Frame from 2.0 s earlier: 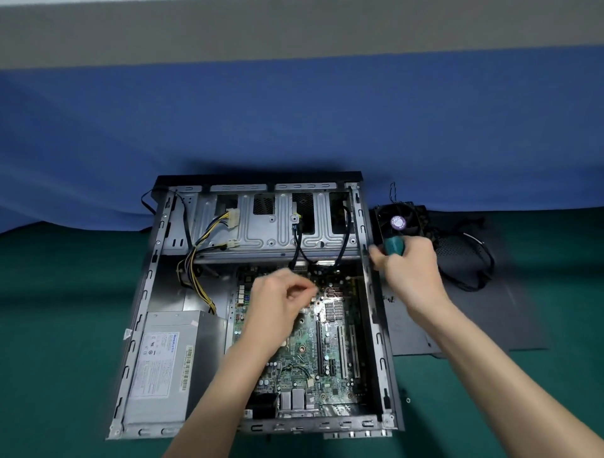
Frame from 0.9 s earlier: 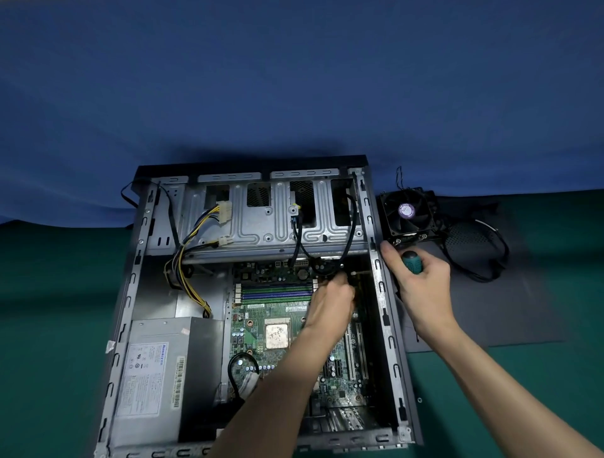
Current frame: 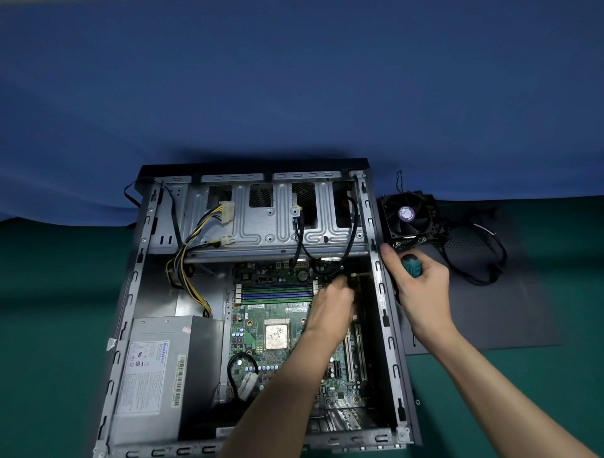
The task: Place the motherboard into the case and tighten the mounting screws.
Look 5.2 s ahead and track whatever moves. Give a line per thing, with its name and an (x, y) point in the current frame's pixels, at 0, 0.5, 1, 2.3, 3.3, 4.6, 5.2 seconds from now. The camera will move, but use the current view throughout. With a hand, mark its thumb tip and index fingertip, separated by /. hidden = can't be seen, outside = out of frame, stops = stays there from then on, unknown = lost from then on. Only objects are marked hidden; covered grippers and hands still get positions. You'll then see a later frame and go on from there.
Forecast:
teal-handled screwdriver: (411, 265) (476, 236) (348, 276) (328, 294) (355, 289) (357, 281) (358, 274)
left hand: (341, 299)/(348, 299) (364, 297)/(354, 287) (345, 298)/(341, 267) (349, 293)/(349, 288) (351, 296)/(359, 301) (339, 298)/(362, 294) (334, 299)/(364, 290)
right hand: (384, 245)/(398, 277) (490, 186)/(455, 213) (363, 233)/(329, 271) (396, 268)/(377, 286) (356, 291)/(362, 273) (353, 279)/(362, 263) (343, 277)/(364, 266)

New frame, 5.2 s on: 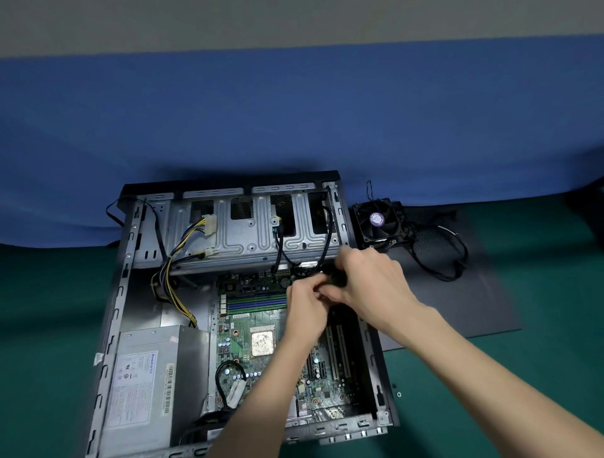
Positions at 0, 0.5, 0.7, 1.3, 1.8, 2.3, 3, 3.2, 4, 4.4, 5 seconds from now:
teal-handled screwdriver: (335, 275) (336, 280) (338, 282) (334, 282) (335, 280) (338, 281) (334, 278) (335, 279) (336, 282) (443, 223) (378, 289)
left hand: (315, 302)/(341, 289) (322, 305)/(339, 295) (321, 298)/(339, 288) (323, 294)/(335, 281) (309, 292)/(339, 302) (326, 305)/(343, 293) (317, 299)/(338, 291) (323, 303)/(339, 294) (314, 307)/(335, 288) (308, 320)/(312, 307) (309, 325)/(312, 313)
right hand: (322, 278)/(339, 267) (321, 273)/(345, 272) (325, 283)/(337, 273) (330, 288)/(333, 272) (321, 276)/(337, 269) (324, 273)/(346, 270) (319, 280)/(337, 271) (317, 271)/(344, 271) (322, 280)/(340, 270) (468, 202)/(454, 213) (364, 299)/(373, 284)

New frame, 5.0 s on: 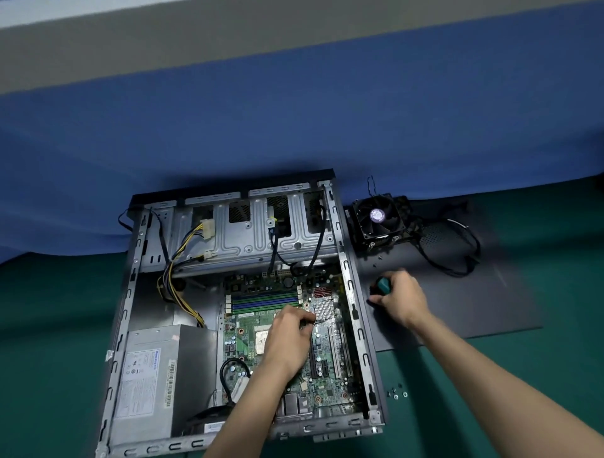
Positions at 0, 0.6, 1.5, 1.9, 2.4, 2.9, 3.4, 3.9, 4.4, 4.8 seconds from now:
teal-handled screwdriver: (382, 286) (423, 234) (261, 250) (254, 256) (255, 281) (262, 296) (262, 296) (267, 295) stops
small metal screw: hidden hidden hidden (260, 280) (259, 308) (294, 315) (296, 310) hidden hidden hidden
left hand: (310, 323)/(314, 312) (370, 273)/(365, 254) (285, 270)/(279, 264) (268, 275)/(273, 274) (268, 297)/(275, 307) (261, 306)/(259, 319) (259, 302)/(255, 314) (260, 302)/(260, 311) stops
right hand: (367, 297)/(378, 282) (391, 212)/(395, 213) (278, 276)/(276, 261) (270, 289)/(271, 275) (271, 310)/(270, 299) (306, 312)/(303, 319) (309, 308)/(304, 312) (311, 308)/(303, 311) (313, 303)/(310, 305) (309, 303)/(308, 307)

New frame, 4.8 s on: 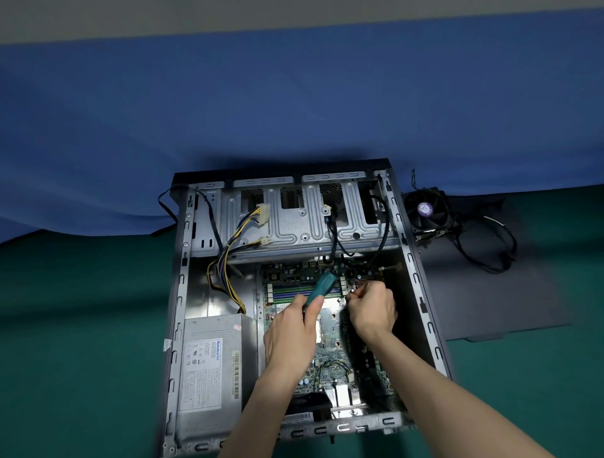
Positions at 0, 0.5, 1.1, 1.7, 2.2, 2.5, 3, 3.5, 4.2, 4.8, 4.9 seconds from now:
teal-handled screwdriver: (321, 288) (337, 295) (392, 306) (375, 299) (378, 299) (379, 300) (375, 300) (371, 283) (373, 277) stops
left hand: (316, 293)/(310, 301) (338, 298)/(335, 306) (342, 318)/(345, 295) (335, 325)/(345, 299) (333, 328)/(345, 300) (333, 327)/(348, 296) (344, 310)/(366, 283) (347, 303)/(362, 288) (361, 297)/(359, 283) (351, 298)/(362, 285) (351, 297)/(360, 291)
right hand: (352, 295)/(354, 299) (345, 272)/(341, 295) (370, 306)/(389, 300) (364, 301)/(373, 297) (366, 301)/(376, 295) (365, 301)/(376, 296) (361, 298)/(376, 301) (355, 269)/(374, 280) (350, 267)/(385, 279) (355, 260)/(390, 280) (351, 262)/(386, 280)

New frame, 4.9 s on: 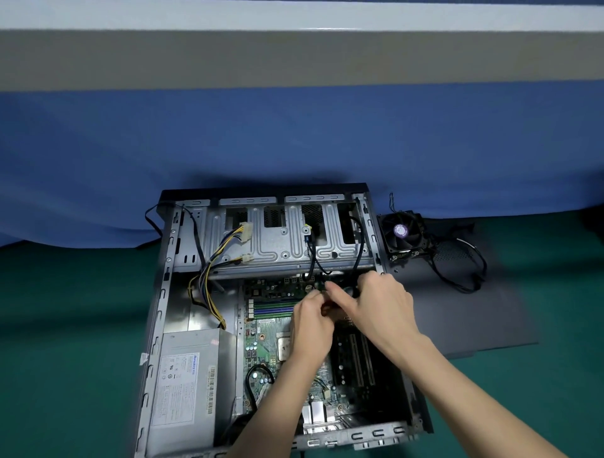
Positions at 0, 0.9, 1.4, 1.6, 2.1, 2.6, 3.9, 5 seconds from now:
teal-handled screwdriver: (351, 294) (360, 294) (360, 301) (356, 304) (403, 290) (359, 320) (360, 330) (356, 311)
left hand: (329, 314)/(337, 308) (306, 334)/(302, 312) (316, 320)/(317, 305) (313, 325)/(316, 306) (315, 321)/(317, 310) (339, 326)/(330, 300) (329, 331)/(336, 308) (337, 322)/(331, 298)
right hand: (327, 280)/(360, 298) (345, 283)/(375, 302) (346, 294)/(367, 311) (351, 301)/(352, 294) (387, 287)/(394, 283) (355, 324)/(362, 315) (355, 347)/(363, 329) (356, 311)/(357, 299)

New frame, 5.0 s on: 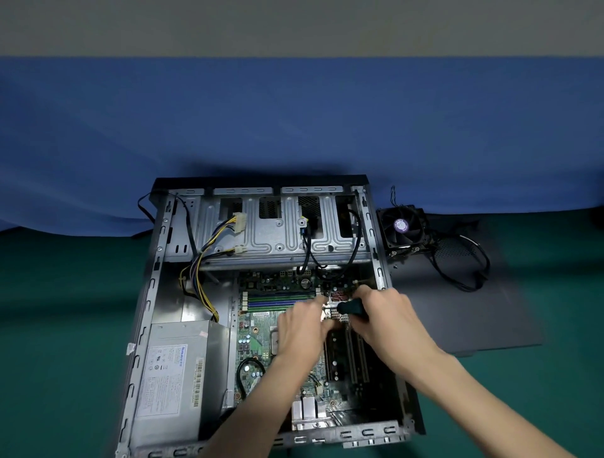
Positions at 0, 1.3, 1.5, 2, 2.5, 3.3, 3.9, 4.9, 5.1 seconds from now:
teal-handled screwdriver: (351, 307) (348, 295) (344, 288) (340, 297) (346, 301) (503, 285) (395, 290) (391, 288) (357, 288)
small metal screw: (397, 303) (397, 303) (397, 303) (397, 303) (397, 303) (397, 303) hidden (362, 303) (333, 303)
left hand: (332, 318)/(326, 293) (323, 309)/(320, 291) (342, 308)/(335, 301) (325, 312)/(340, 312) (311, 317)/(312, 294) (334, 319)/(333, 311) (336, 321)/(335, 314) (362, 310)/(367, 302) (330, 314)/(334, 304)
right hand: (350, 307)/(352, 295) (337, 289)/(354, 296) (335, 274)/(353, 293) (335, 291)/(346, 302) (340, 294)/(356, 311) (478, 281)/(478, 285) (392, 301)/(400, 290) (365, 312)/(365, 300) (333, 310)/(334, 297)

